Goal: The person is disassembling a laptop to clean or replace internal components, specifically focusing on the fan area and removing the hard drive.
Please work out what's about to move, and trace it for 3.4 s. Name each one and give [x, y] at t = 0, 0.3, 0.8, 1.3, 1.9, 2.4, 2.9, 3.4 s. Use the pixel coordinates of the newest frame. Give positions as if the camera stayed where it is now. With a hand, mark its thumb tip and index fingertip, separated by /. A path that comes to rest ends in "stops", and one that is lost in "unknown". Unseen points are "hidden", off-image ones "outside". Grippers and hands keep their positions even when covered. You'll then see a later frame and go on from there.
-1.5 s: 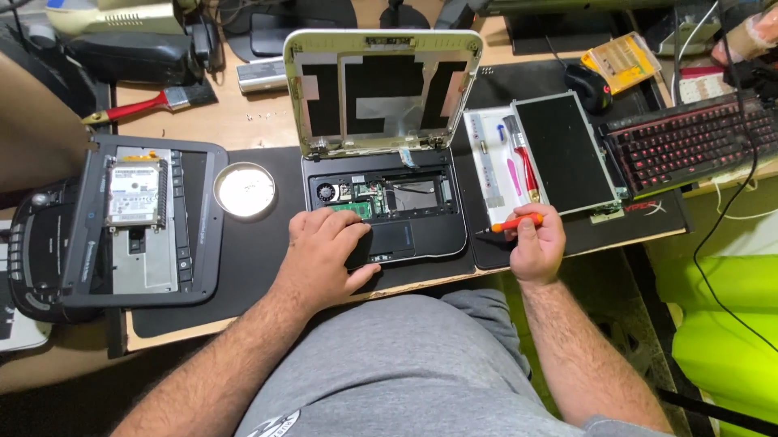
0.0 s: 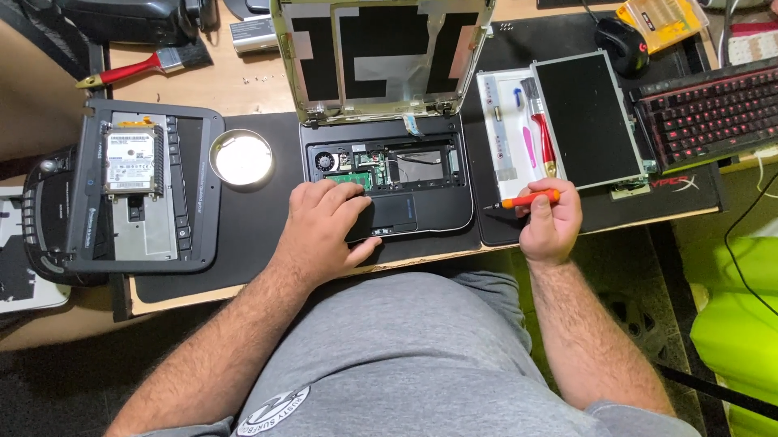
orange-handled screwdriver: [524, 200] [525, 201] [519, 208] [517, 203] [502, 208] [483, 214] [480, 215] [493, 197]
left hand: [374, 237]/[368, 200] [378, 244]/[381, 197] [416, 221]/[426, 184] [427, 224]/[432, 188] [442, 239]/[432, 176] [438, 236]/[431, 178] [444, 240]/[437, 176] [435, 244]/[439, 181]
right hand: [545, 192]/[533, 188] [547, 195]/[533, 189] [539, 203]/[528, 197] [542, 206]/[534, 196] [517, 214]/[515, 204] [480, 226]/[496, 216] [474, 230]/[489, 218] [492, 225]/[491, 217]

